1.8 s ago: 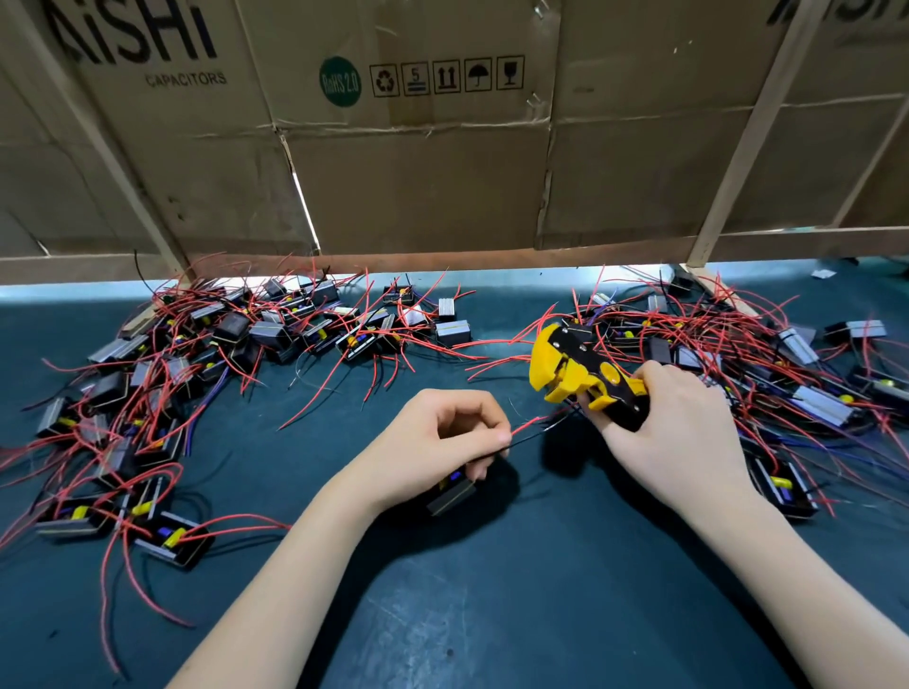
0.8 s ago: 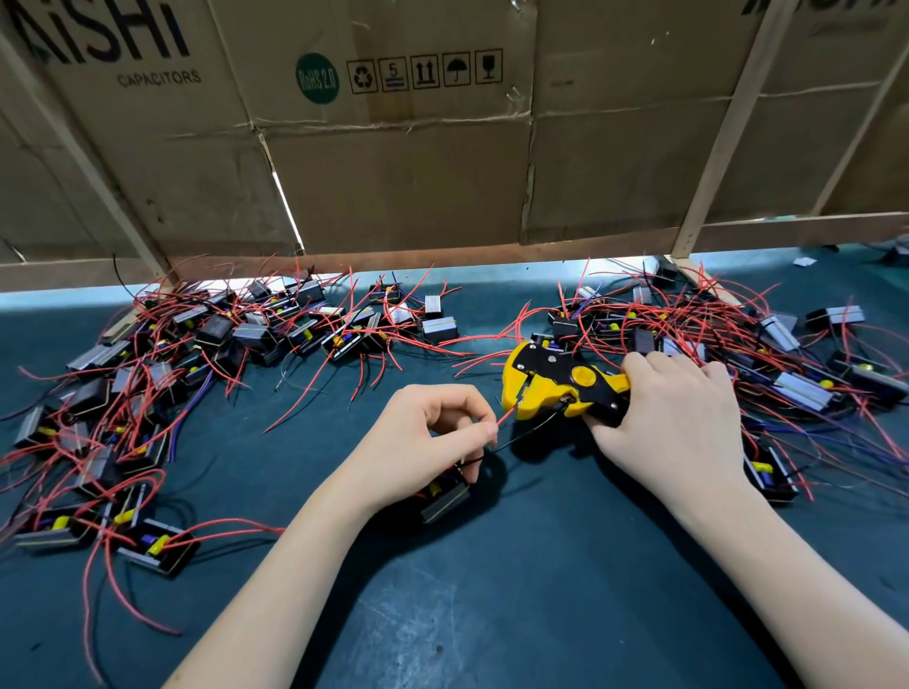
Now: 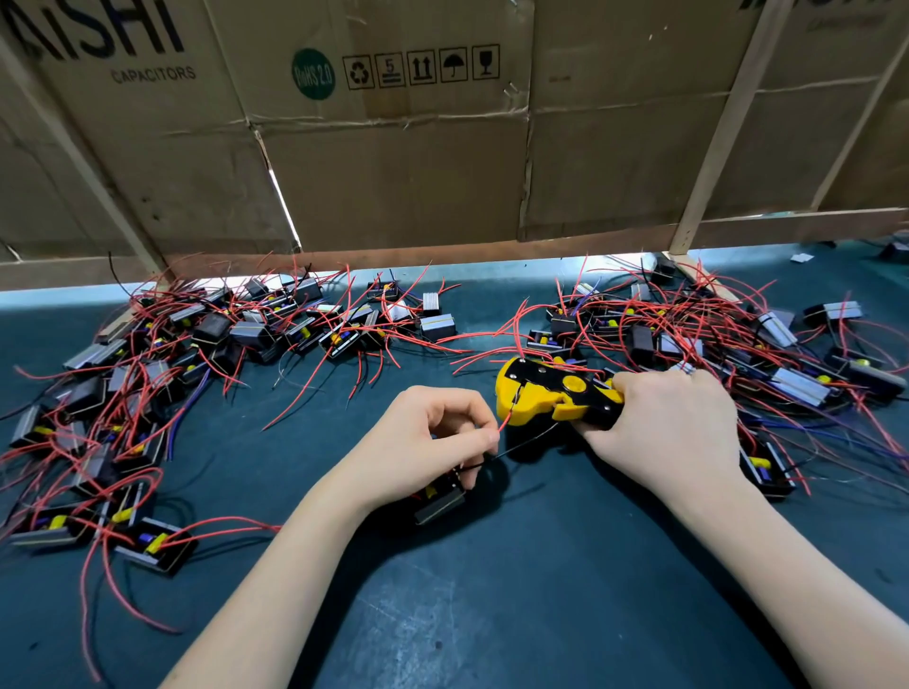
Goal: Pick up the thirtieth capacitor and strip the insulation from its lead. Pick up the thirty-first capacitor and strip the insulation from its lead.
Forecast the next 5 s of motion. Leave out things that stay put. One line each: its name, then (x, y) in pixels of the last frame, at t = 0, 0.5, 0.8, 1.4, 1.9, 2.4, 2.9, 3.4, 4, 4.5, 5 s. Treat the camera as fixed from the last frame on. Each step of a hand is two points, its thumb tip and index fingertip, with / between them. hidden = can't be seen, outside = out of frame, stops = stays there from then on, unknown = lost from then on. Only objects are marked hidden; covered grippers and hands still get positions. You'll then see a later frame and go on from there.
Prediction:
yellow and black wire stripper: (554, 393) (574, 373) (571, 375) (568, 384) (580, 365) (609, 344) (609, 345) (609, 350) (607, 348) stops
black capacitor with red leads: (438, 499) (440, 485) (443, 483) (447, 490) (436, 475) (523, 400) stops
black capacitor with red leads: (342, 342) (342, 342) (342, 342) (342, 342) (342, 342) (342, 342) (343, 343) (458, 470) (459, 448) (463, 458) (483, 472)
left hand: (495, 434)/(487, 453) (496, 428)/(488, 441) (492, 417)/(483, 431) (501, 425)/(492, 441) (479, 415)/(467, 429) (409, 372)/(393, 319) (314, 367)/(321, 375) (410, 422)/(415, 429) (509, 456)/(511, 437) (428, 429)/(461, 430) (514, 436)/(517, 433)
right hand: (576, 418)/(623, 418) (597, 406)/(648, 381) (598, 408)/(646, 382) (584, 408)/(636, 407) (596, 389)/(642, 381) (600, 368)/(643, 378) (597, 369)/(641, 382) (600, 374)/(643, 385) (600, 373)/(643, 383) stops

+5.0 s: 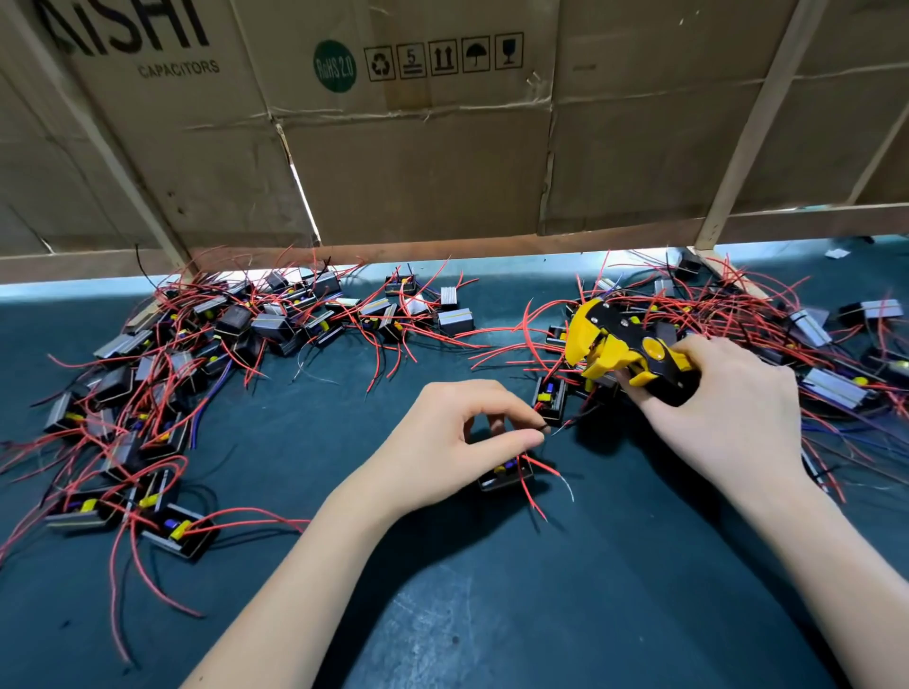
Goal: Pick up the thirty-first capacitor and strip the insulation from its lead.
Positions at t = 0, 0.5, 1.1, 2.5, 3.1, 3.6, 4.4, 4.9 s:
yellow and black wire stripper: (625, 349) (591, 372) (592, 378) (607, 374) (607, 373) (594, 370) stops
black capacitor with red leads: (503, 470) (500, 476) (498, 484) (500, 484) (501, 451) (501, 475) (508, 455) (518, 476)
left hand: (534, 434)/(537, 431) (519, 418)/(514, 438) (516, 425)/(512, 447) (503, 452)/(499, 448) (497, 439)/(492, 423) (514, 424)/(506, 438) (518, 404)/(511, 422) (535, 426)/(521, 442)
right hand: (622, 378)/(667, 376) (624, 400)/(668, 378) (611, 406)/(661, 411) (619, 399)/(667, 392) (621, 401)/(665, 393) (620, 402)/(665, 389) (615, 411)/(664, 397) (611, 406)/(660, 399)

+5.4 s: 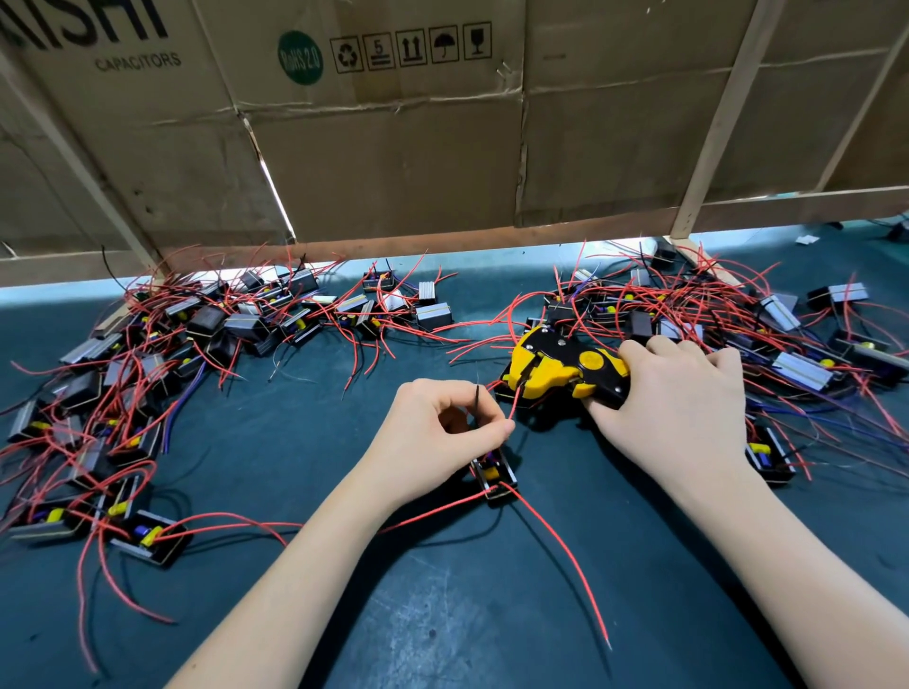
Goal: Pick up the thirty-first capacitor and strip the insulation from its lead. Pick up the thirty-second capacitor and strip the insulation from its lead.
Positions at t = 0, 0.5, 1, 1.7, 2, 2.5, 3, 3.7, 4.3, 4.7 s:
yellow and black wire stripper: (565, 368) (564, 368) (564, 369) (587, 346) (612, 325) (612, 316) (631, 317) (610, 330) (615, 323) (599, 330)
black capacitor with red leads: (494, 476) (498, 465) (501, 471) (489, 464) (575, 408) stops
capacitor circuit board with red leads: hidden hidden hidden hidden hidden hidden (397, 399) (425, 417) (321, 313) (344, 322)
left hand: (508, 427)/(494, 441) (505, 414)/(494, 433) (505, 423)/(494, 440) (488, 406)/(478, 419) (501, 408)/(494, 337) (329, 378)/(311, 383) (403, 380)/(427, 380) (448, 433)/(435, 410) (326, 292)/(343, 310) (340, 322)/(333, 301)
right hand: (591, 400)/(634, 389) (587, 401)/(633, 388) (586, 396)/(628, 392) (603, 369)/(647, 359) (616, 354)/(653, 342) (605, 344)/(635, 344) (623, 344)/(637, 333) (609, 355)/(627, 338) (617, 349)/(635, 330) (611, 352)/(625, 336)

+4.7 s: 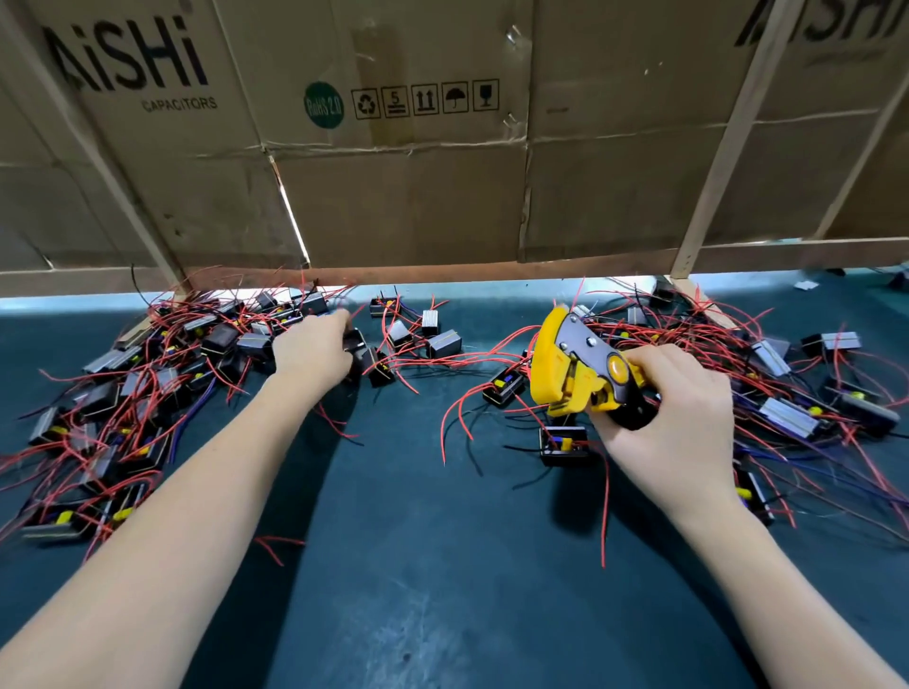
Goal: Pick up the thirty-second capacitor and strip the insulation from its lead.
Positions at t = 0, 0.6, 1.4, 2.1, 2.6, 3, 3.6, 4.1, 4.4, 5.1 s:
yellow and black wire stripper: (585, 369) (594, 367) (598, 372) (594, 370) (594, 371) (590, 371) (588, 374) (612, 362) (592, 367) (579, 370)
capacitor circuit board with red leads: (349, 345) (355, 381) (368, 459) (404, 440) (483, 459) (484, 477) (491, 474) (440, 529) (466, 504) (490, 525)
black capacitor casing: (355, 342) (470, 476) (485, 482) (485, 482) (486, 483) (489, 488) (495, 482) (445, 537) (470, 509) (493, 528)
left hand: (346, 346)/(340, 325) (495, 434)/(460, 444) (397, 495)/(374, 462) (412, 457)/(404, 433) (509, 470)/(491, 453) (497, 470)/(507, 445) (494, 475)/(483, 483) (499, 465)/(488, 464) (470, 402)/(494, 423) (492, 451)/(489, 453)
right hand: (595, 391)/(611, 376) (593, 394)/(616, 378) (596, 393)/(617, 379) (596, 392)/(617, 378) (601, 395)/(619, 377) (604, 396)/(620, 376) (601, 397)/(616, 380) (617, 389)/(640, 365) (605, 390)/(637, 370) (592, 397)/(627, 381)

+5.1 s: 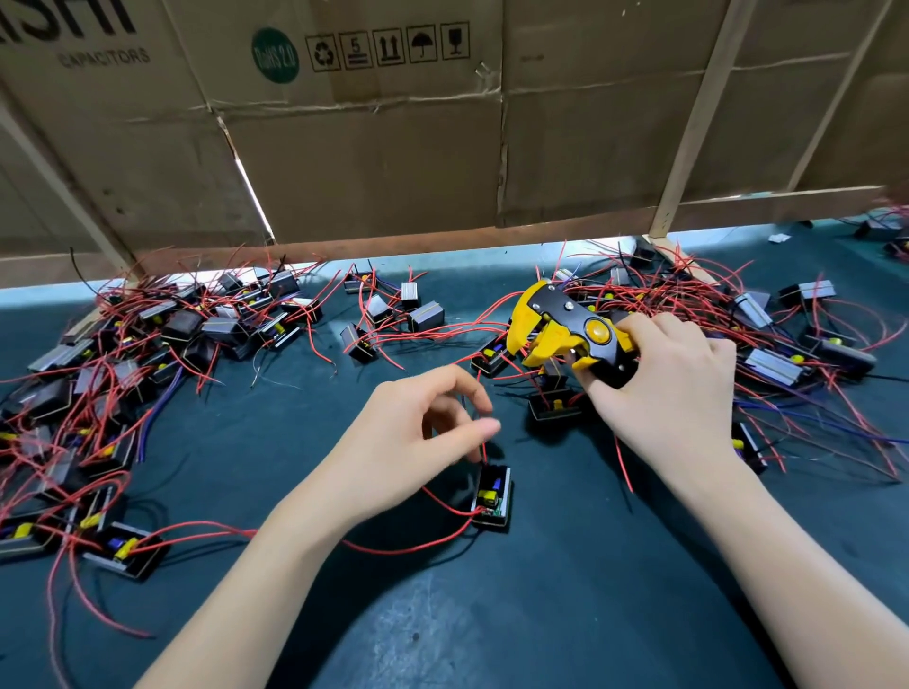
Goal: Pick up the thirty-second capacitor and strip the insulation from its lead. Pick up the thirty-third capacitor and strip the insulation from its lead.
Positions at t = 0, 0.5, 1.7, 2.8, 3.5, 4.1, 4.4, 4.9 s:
yellow and black wire stripper: (568, 332) (565, 336) (525, 374) (575, 332) (548, 350) (556, 342) (570, 345) (560, 357)
capacitor circuit board with red leads: (490, 496) (501, 497) (412, 463) (413, 474) (415, 493) (411, 502) (390, 504) (394, 495)
black capacitor casing: (493, 499) (505, 505) (413, 470) (415, 483) (415, 498) (411, 508) (390, 508) (394, 500)
left hand: (487, 420)/(484, 423) (518, 466)/(509, 454) (457, 425)/(455, 429) (471, 390)/(470, 413) (473, 397)/(466, 451) (498, 467)/(491, 466) (468, 461)/(463, 453) (457, 410)/(447, 423)
right hand: (583, 359)/(617, 341) (577, 361)/(612, 342) (520, 390)/(551, 375) (581, 358)/(634, 363) (571, 387)/(619, 374) (572, 372)/(625, 363) (584, 375)/(631, 365) (586, 398)/(629, 377)

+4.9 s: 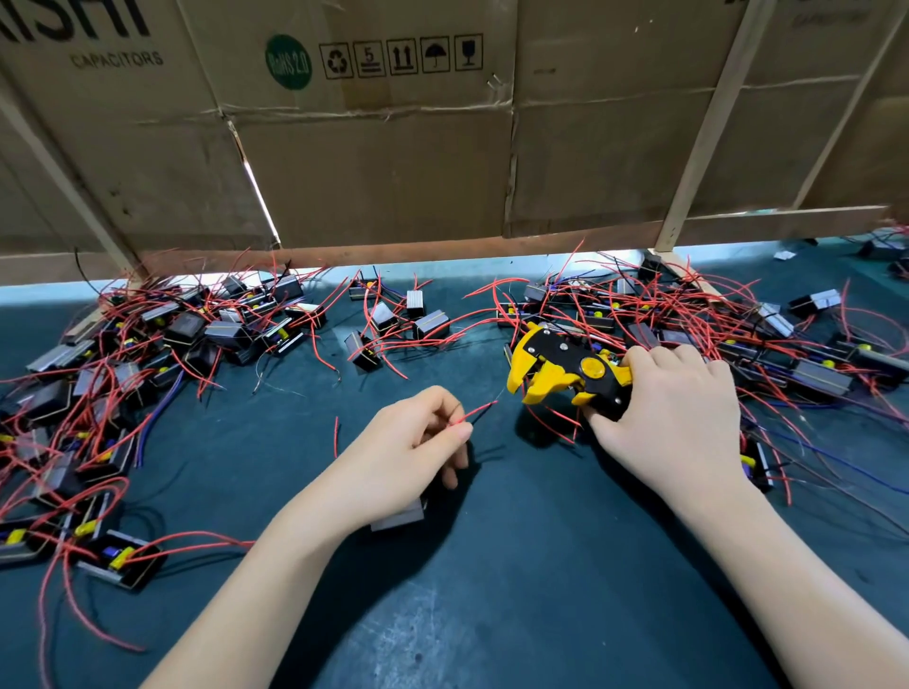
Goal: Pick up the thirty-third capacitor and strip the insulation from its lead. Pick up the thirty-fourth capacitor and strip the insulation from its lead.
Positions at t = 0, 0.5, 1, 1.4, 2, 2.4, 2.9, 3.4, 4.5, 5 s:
yellow and black wire stripper: (568, 371) (557, 381) (559, 383) (556, 383) (562, 367) (600, 344) (644, 313) (622, 329) (610, 339) (595, 347)
capacitor circuit board with red leads: (398, 509) (423, 519) (425, 510) (430, 515) (432, 511) (465, 468) (566, 402) stops
black capacitor casing: (398, 514) (426, 527) (427, 516) (432, 521) (435, 520) (469, 473) (565, 405) stops
black capacitor with red leads: (362, 351) (362, 351) (362, 351) (362, 351) (362, 351) (362, 351) (362, 351) (362, 351) (400, 430) (409, 413)
left hand: (464, 423)/(454, 436) (474, 424)/(468, 438) (459, 406)/(454, 421) (469, 417)/(465, 430) (506, 438)/(472, 424) (504, 476)/(478, 428) (283, 386)/(275, 364) (328, 369)/(331, 327) (422, 443)/(405, 411) (455, 415)/(444, 410)
right hand: (593, 413)/(637, 393) (586, 424)/(627, 398) (585, 419)/(627, 400) (577, 418)/(620, 401) (579, 409)/(626, 394) (597, 378)/(642, 384) (616, 337)/(664, 376) (601, 356)/(636, 374) (598, 371)/(636, 383) (587, 380)/(631, 387)

